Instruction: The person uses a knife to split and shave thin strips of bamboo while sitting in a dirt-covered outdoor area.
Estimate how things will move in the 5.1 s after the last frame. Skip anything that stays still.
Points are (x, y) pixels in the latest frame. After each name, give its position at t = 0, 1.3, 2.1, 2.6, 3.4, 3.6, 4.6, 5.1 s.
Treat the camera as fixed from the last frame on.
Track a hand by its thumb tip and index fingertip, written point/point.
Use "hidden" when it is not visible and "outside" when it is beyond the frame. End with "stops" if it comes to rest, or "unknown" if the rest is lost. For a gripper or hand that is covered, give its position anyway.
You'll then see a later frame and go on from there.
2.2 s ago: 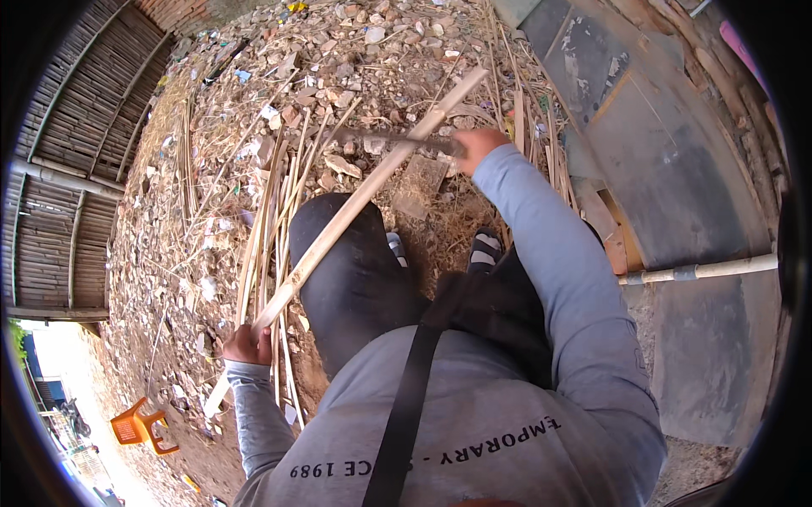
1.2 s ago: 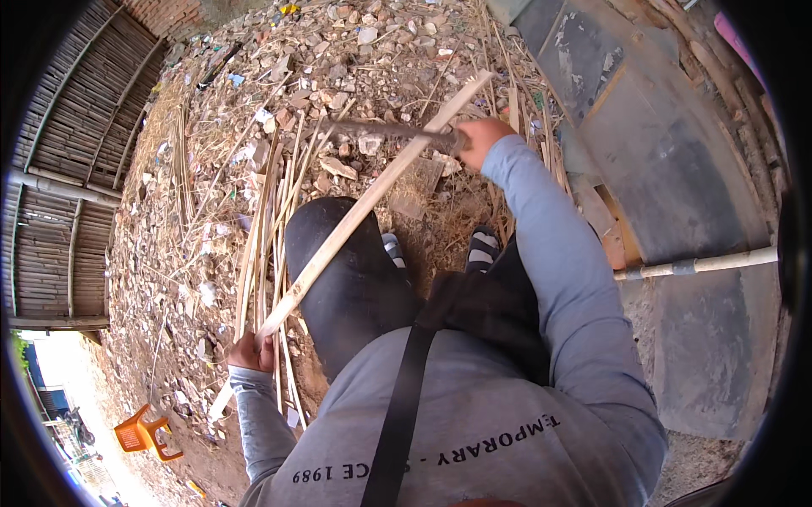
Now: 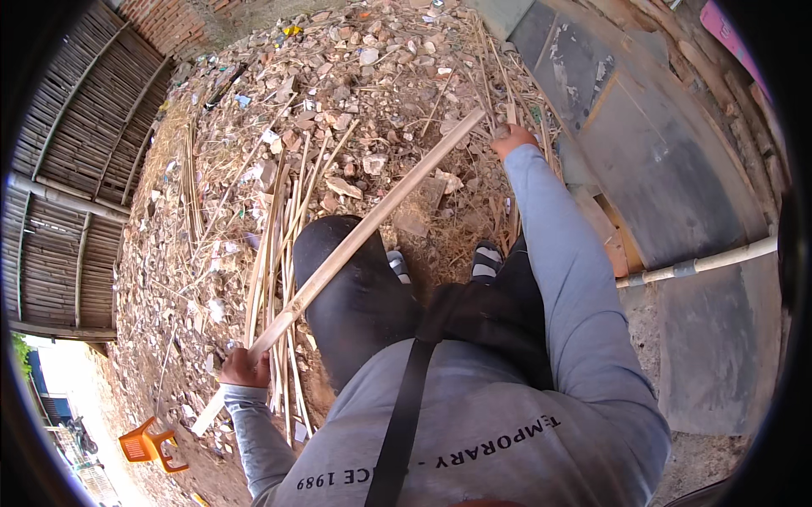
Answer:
long knife with wooden handle: (467, 112) (390, 152) (400, 155) (408, 133) (417, 134) (395, 164) (385, 150) (374, 175)
left hand: (263, 353)/(247, 361) (289, 353)/(283, 359) (283, 353)/(280, 356) (282, 352)/(280, 360) (280, 351)/(276, 356) (282, 352)/(279, 355) (285, 351)/(283, 357) (286, 346)/(274, 347)
right hand: (492, 142)/(499, 130) (445, 172)/(446, 156) (447, 171)/(446, 156) (456, 165)/(454, 150) (457, 166)/(456, 150) (449, 178)/(445, 165) (439, 176)/(449, 157) (438, 188)/(436, 164)

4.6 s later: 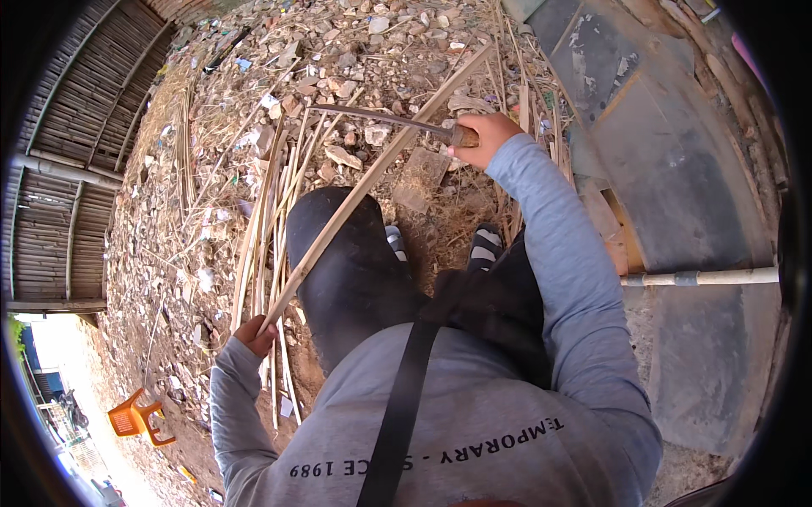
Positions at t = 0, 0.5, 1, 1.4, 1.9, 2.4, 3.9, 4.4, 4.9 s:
long knife with wooden handle: (398, 120) (384, 146) (391, 140) (405, 128) (411, 128) (453, 101) (452, 81) (453, 93) (494, 88)
left hand: (275, 325)/(273, 332) (277, 321)/(265, 321) (278, 314)/(269, 312) (291, 313)/(277, 318) (286, 310)/(283, 309) (284, 305)/(279, 303) (269, 322)/(278, 321) (266, 319)/(278, 318) (263, 313)/(275, 312)
right hand: (454, 154)/(466, 135) (451, 166)/(452, 141) (455, 160)/(460, 140) (464, 158)/(469, 137) (462, 151)/(466, 132) (484, 134)/(495, 119) (506, 124)/(509, 112) (514, 127)/(516, 114) (524, 127)/(525, 115)

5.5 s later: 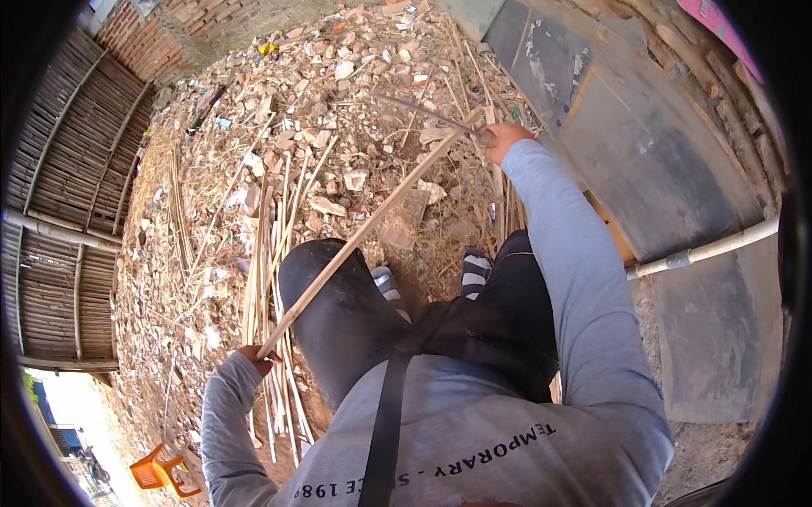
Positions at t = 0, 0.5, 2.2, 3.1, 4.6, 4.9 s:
long flat bamboo strip: (344, 251) (343, 248) (333, 254) (336, 258) (339, 249) (331, 269)
long knife with wooden handle: (439, 117) (454, 103) (356, 155) (349, 212) (350, 204) (367, 164)
left hand: (267, 362)/(280, 360) (270, 363)/(282, 361) (281, 358)/(258, 339) (282, 359)/(271, 362) stops
right hand: (490, 149)/(490, 136) (496, 142)/(499, 129) (395, 205)/(393, 191) (408, 222)/(406, 202) (422, 202)/(424, 194) (428, 191)/(429, 175)

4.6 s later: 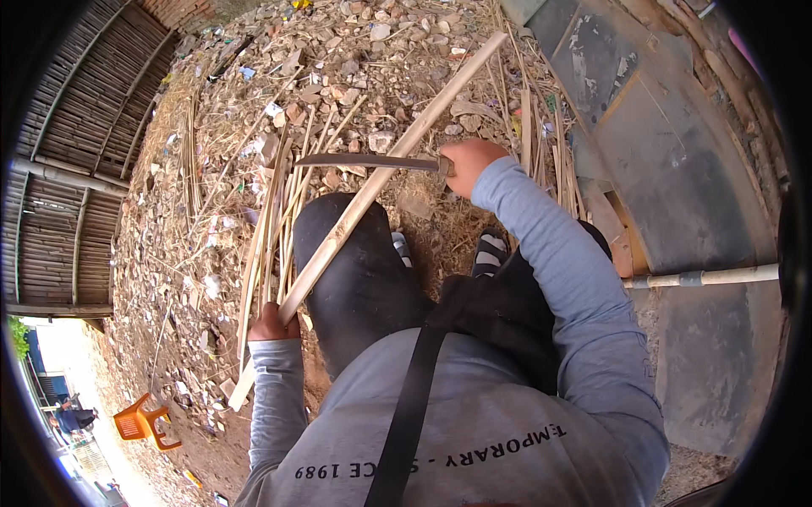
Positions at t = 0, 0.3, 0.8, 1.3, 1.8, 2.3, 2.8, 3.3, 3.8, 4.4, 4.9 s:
long flat bamboo strip: (358, 207) (348, 227) (350, 223) (349, 211) (348, 215) (350, 204) (350, 203) (357, 204) stops
long knife with wooden handle: (378, 161) (400, 124) (391, 148) (366, 167) (409, 124) (391, 126) (372, 169) (403, 127) (379, 150) (404, 114) (368, 156)
left hand: (288, 314)/(278, 314) (285, 314)/(276, 314) (289, 306)/(279, 309) (286, 309)/(276, 311) (285, 301)/(276, 297) (283, 302)/(273, 297) (282, 309)/(274, 303) (305, 301)/(282, 311) (306, 300)/(285, 298) (303, 298)/(293, 303) (295, 303)/(285, 307)
right hand: (453, 171)/(456, 162) (460, 160)/(463, 144) (455, 172)/(454, 158) (443, 179)/(439, 162) (465, 154)/(466, 143) (453, 153)/(455, 144) (449, 162)/(447, 146) (466, 155)/(468, 142) (450, 167)/(446, 151) (454, 149)/(456, 140) (444, 172)/(443, 162)

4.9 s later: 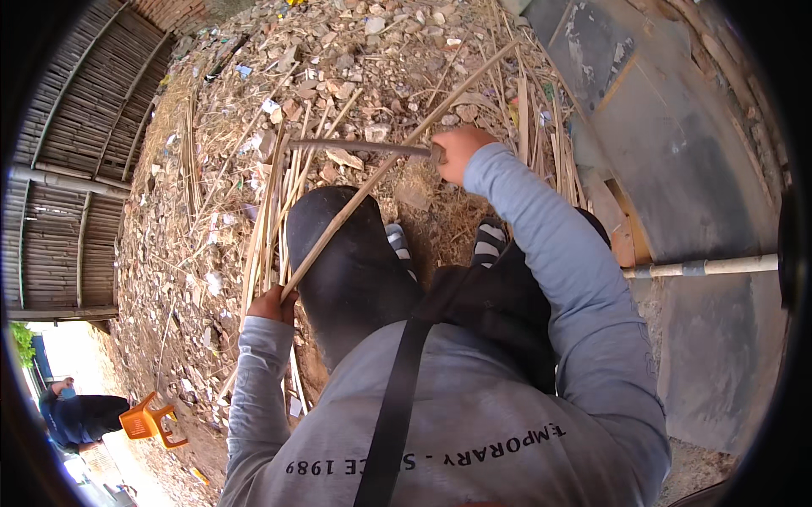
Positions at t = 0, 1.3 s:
long knife with wooden handle: (368, 146) (406, 106)
right hand: (444, 161)/(443, 151) (461, 140)/(461, 126)

